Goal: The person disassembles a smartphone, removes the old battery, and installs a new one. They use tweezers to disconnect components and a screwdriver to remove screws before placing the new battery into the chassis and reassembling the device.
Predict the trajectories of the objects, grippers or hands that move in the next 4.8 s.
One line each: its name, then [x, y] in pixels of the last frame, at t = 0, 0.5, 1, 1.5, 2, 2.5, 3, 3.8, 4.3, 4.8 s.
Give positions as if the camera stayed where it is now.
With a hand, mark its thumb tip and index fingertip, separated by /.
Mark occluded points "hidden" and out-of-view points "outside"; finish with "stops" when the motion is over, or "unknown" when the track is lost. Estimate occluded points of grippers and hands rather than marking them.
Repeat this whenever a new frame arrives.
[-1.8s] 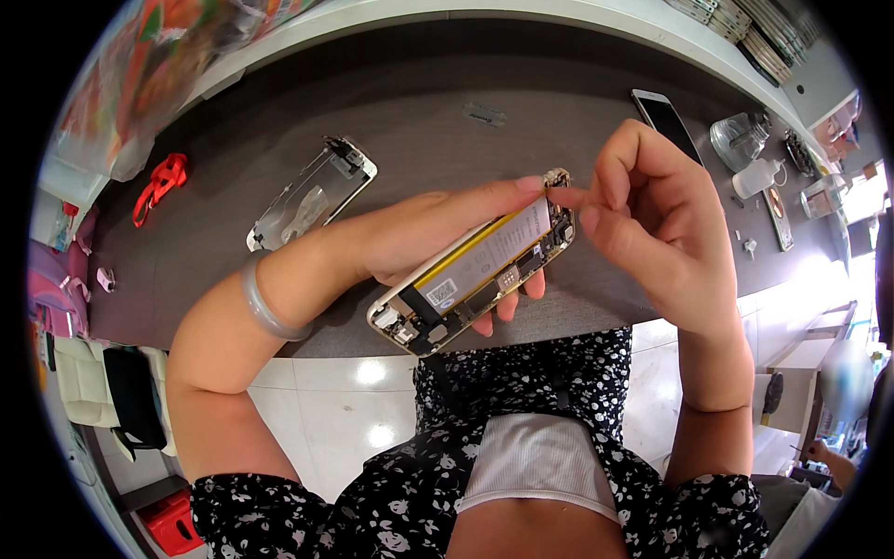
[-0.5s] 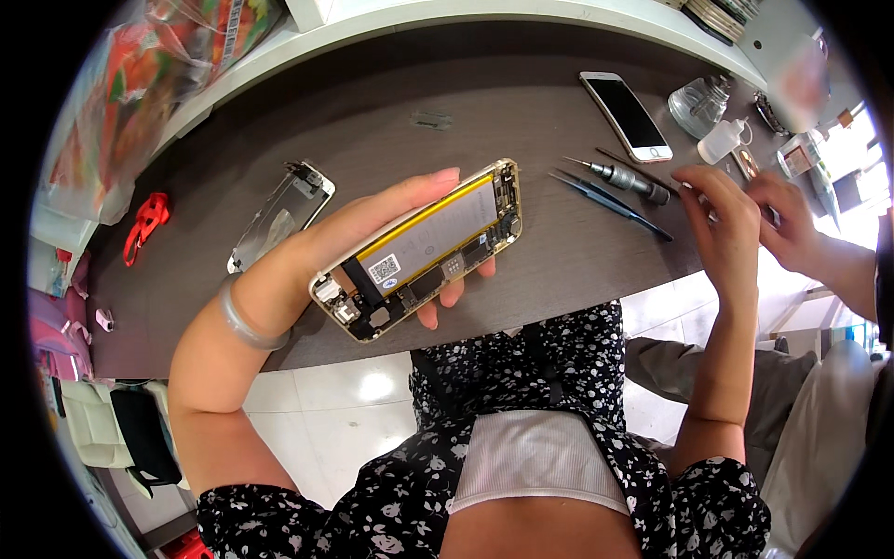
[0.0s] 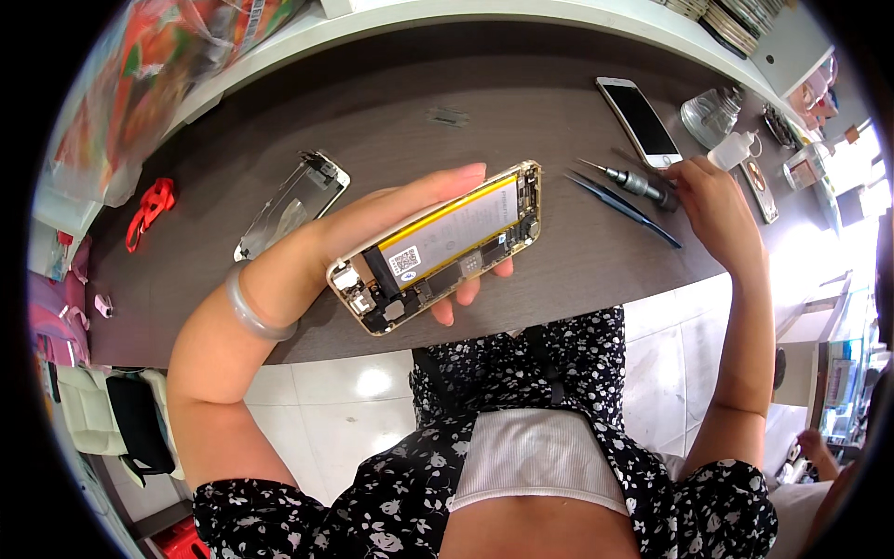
yellow-edged phone battery: [444, 236] [445, 236] [450, 237] [455, 234] [454, 241] [457, 245] [463, 223] [459, 235] [457, 237] [461, 243]
metal pry tool: [652, 170] [661, 189] [641, 136] [632, 154] [543, 77] [523, 93] [533, 100] [543, 106] [535, 109] [607, 132]
left hand: [471, 161]/[516, 228] [483, 158]/[514, 247] [483, 158]/[521, 246] [475, 160]/[525, 239] [483, 164]/[522, 254] [470, 137]/[520, 265] [461, 154]/[532, 236] [482, 190]/[523, 256] [483, 162]/[528, 246] [468, 234]/[519, 270]
right hand: [687, 189]/[675, 175] [673, 212]/[651, 191] [654, 140]/[640, 101] [608, 175]/[632, 122] [556, 67]/[532, 32] [533, 68]/[510, 51] [548, 80]/[532, 63] [543, 98]/[540, 75] [520, 113]/[524, 86] [602, 132]/[611, 104]

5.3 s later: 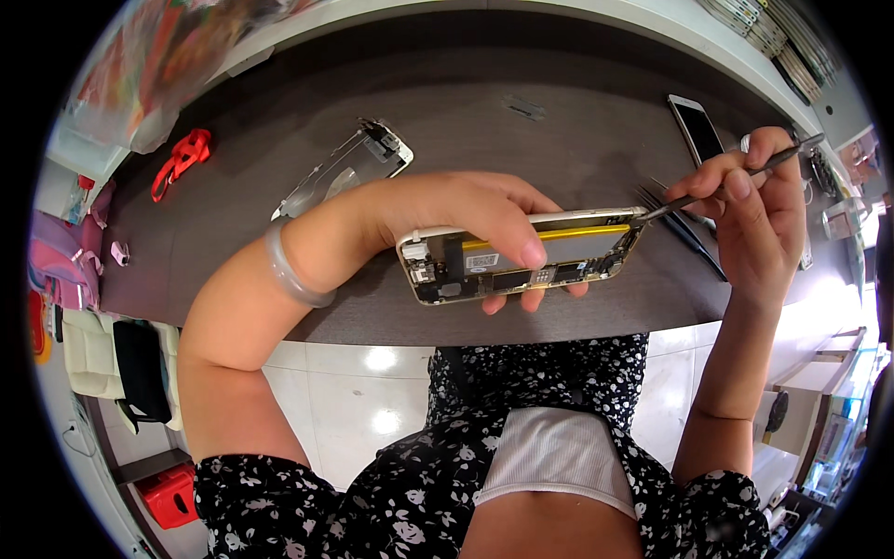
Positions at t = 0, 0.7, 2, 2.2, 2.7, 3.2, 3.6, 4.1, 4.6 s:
open gold phone chassis: [521, 256] [551, 274] [527, 230] [524, 225] [533, 220] [533, 220] [521, 216] [519, 237] [519, 237]
yellow-edged phone battery: [538, 249] [571, 276] [587, 278] [673, 211] [698, 238] [682, 268] [686, 277] [677, 288] [652, 285]
metal pry tool: [729, 182] [572, 178] hidden hidden hidden hidden [631, 221] stops
round sticker with logo insert: hidden hidden hidden hidden [662, 265] [637, 281] [642, 286] [631, 292] [599, 271]
left hand: [541, 272]/[586, 269] [565, 326]/[616, 266] [568, 173]/[585, 223] [556, 176]/[596, 209] [530, 218]/[590, 206] [527, 217]/[584, 210] [530, 205]/[556, 164] [547, 228]/[569, 165] [572, 287]/[589, 261]
right hand: [749, 172]/[750, 139] [612, 189]/[606, 162] [612, 272]/[618, 262] [663, 237]/[669, 196] [709, 222]/[701, 220] [733, 244]/[701, 269] [733, 274]/[713, 281] [714, 315]/[707, 295] [673, 266]/[669, 289]

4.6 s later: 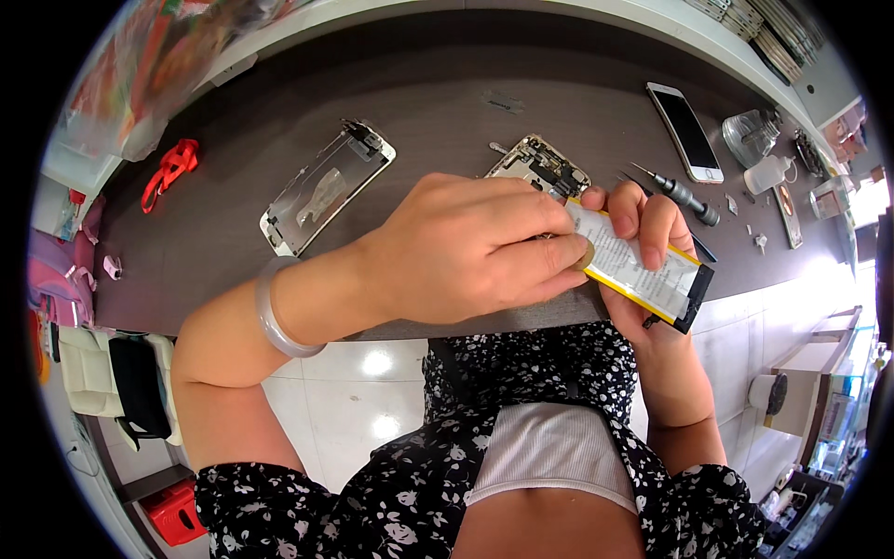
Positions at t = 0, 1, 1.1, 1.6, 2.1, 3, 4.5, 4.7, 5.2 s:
open gold phone chassis: [511, 196] [511, 196] [511, 196] [511, 196] [510, 218] [525, 184] [535, 191] [536, 191] [529, 205]
yellow-edged phone battery: [636, 264] [656, 285] [627, 269] [610, 254] stops
round sticker with logo insert: [583, 254] [548, 162] [541, 159] [548, 156] [557, 176] [566, 140] [554, 165] [556, 168] [563, 179]
left hand: [557, 273]/[572, 244] [544, 142]/[542, 166] [536, 136]/[538, 155] [532, 154]/[534, 154] [521, 268]/[504, 140] [527, 172]/[515, 130] [550, 175]/[522, 151] [552, 175]/[527, 153] [554, 187]/[559, 156]
right hand: [656, 245]/[654, 269] [652, 256]/[648, 262] [645, 246]/[632, 246] [585, 174]/[582, 154] [573, 168]/[565, 158] [576, 143]/[569, 123] [566, 159]/[573, 93] [568, 159]/[578, 90] [586, 171]/[575, 94]

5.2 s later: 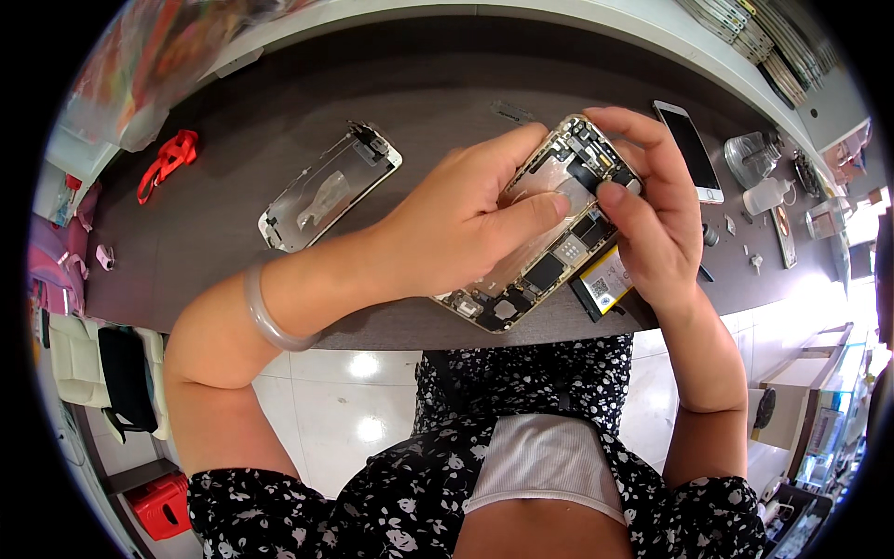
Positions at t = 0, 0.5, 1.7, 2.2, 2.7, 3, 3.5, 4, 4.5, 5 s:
open gold phone chassis: [539, 224] [548, 223] [541, 231] [537, 232] [533, 237] [554, 201] [576, 143] [556, 146] [561, 150] [568, 151]
round sticker with logo insert: [571, 197] [575, 199] [570, 202] [564, 204] [561, 204] [602, 174] [596, 131] [590, 146] [592, 151] [601, 153]
left hand: [562, 205]/[567, 172] [561, 211]/[567, 171] [559, 204]/[530, 200] [560, 205]/[544, 204] [561, 210]/[565, 191] [549, 184]/[581, 167] [557, 216]/[553, 109] [536, 209]/[555, 117] [534, 211]/[560, 126] [541, 216]/[600, 160]
right hand: [595, 190]/[589, 111] [587, 207]/[589, 110] [580, 200]/[581, 113] [575, 202]/[577, 118] [571, 205]/[574, 124] [611, 167]/[616, 94] [679, 156]/[631, 125] [664, 126]/[597, 116] [665, 130]/[606, 119] [669, 130]/[607, 116]

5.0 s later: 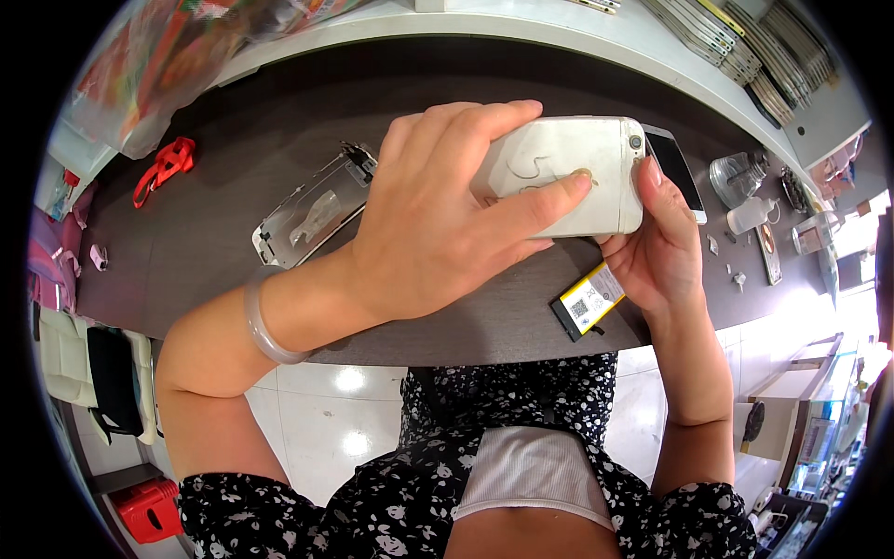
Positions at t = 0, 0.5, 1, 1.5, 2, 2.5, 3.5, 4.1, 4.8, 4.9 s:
open gold phone chassis: [549, 177] [545, 178] [529, 153] [503, 170] [505, 204] [432, 233] [401, 226] [532, 348] [521, 328] [509, 318]
round sticker with logo insert: [583, 179] [581, 177] [544, 133] [512, 127] [517, 167] [446, 197] hidden [524, 284] [515, 264] [504, 255]
left hand: [523, 238]/[580, 186] [527, 236]/[573, 192] [537, 203]/[527, 118] [485, 130]/[520, 139] [493, 215]/[502, 164] [429, 245]/[420, 169] [397, 243]/[363, 173] [517, 353]/[484, 253] [506, 333]/[483, 246] [493, 324]/[471, 242]
right hand: [650, 156]/[591, 143] [647, 154]/[590, 143] [662, 137]/[576, 130] [740, 151]/[704, 110] [768, 219]/[754, 183] [752, 249]/[768, 215] [760, 257]/[774, 220] [766, 256]/[769, 229] [760, 261]/[760, 226] [757, 260]/[758, 227]

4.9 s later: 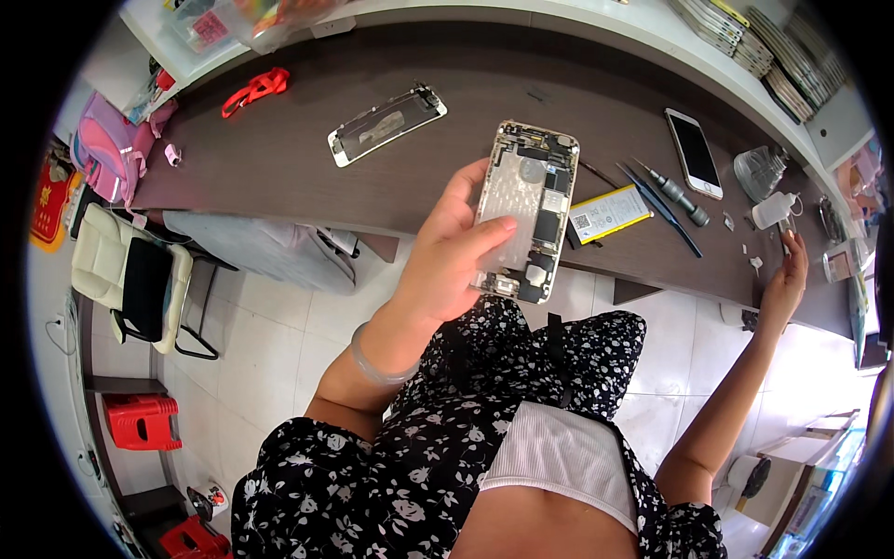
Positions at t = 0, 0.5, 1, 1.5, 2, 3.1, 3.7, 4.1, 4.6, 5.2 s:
open gold phone chassis: [525, 211] [434, 175] [404, 145] [422, 135] stops
yellow-edged phone battery: [605, 215] [605, 215] [605, 215] [605, 215] [605, 215] [656, 233] [648, 227] [636, 250] [640, 269] [637, 272]
round sticker with logo insert: [531, 170] [455, 151] hidden hidden hidden hidden hidden hidden hidden hidden
white smartphone: [694, 152] [694, 152] [689, 149] [695, 149] [558, 214] [532, 220] [540, 202] stops
left hand: [513, 221]/[507, 163] [418, 183]/[428, 130] [381, 146]/[393, 114] [421, 161]/[416, 114] [554, 231]/[557, 181] [521, 222]/[515, 145] [619, 266]/[635, 189] [622, 269]/[637, 207] [606, 298]/[642, 227] [611, 292]/[643, 234]
right hand: [784, 269]/[786, 233] [777, 257]/[784, 239] [683, 161]/[702, 142] [703, 158]/[709, 141] [575, 283]/[598, 218] [658, 243]/[664, 226] [677, 238]/[682, 199] [647, 261]/[677, 217] [701, 250]/[719, 227] [720, 228]/[697, 220]

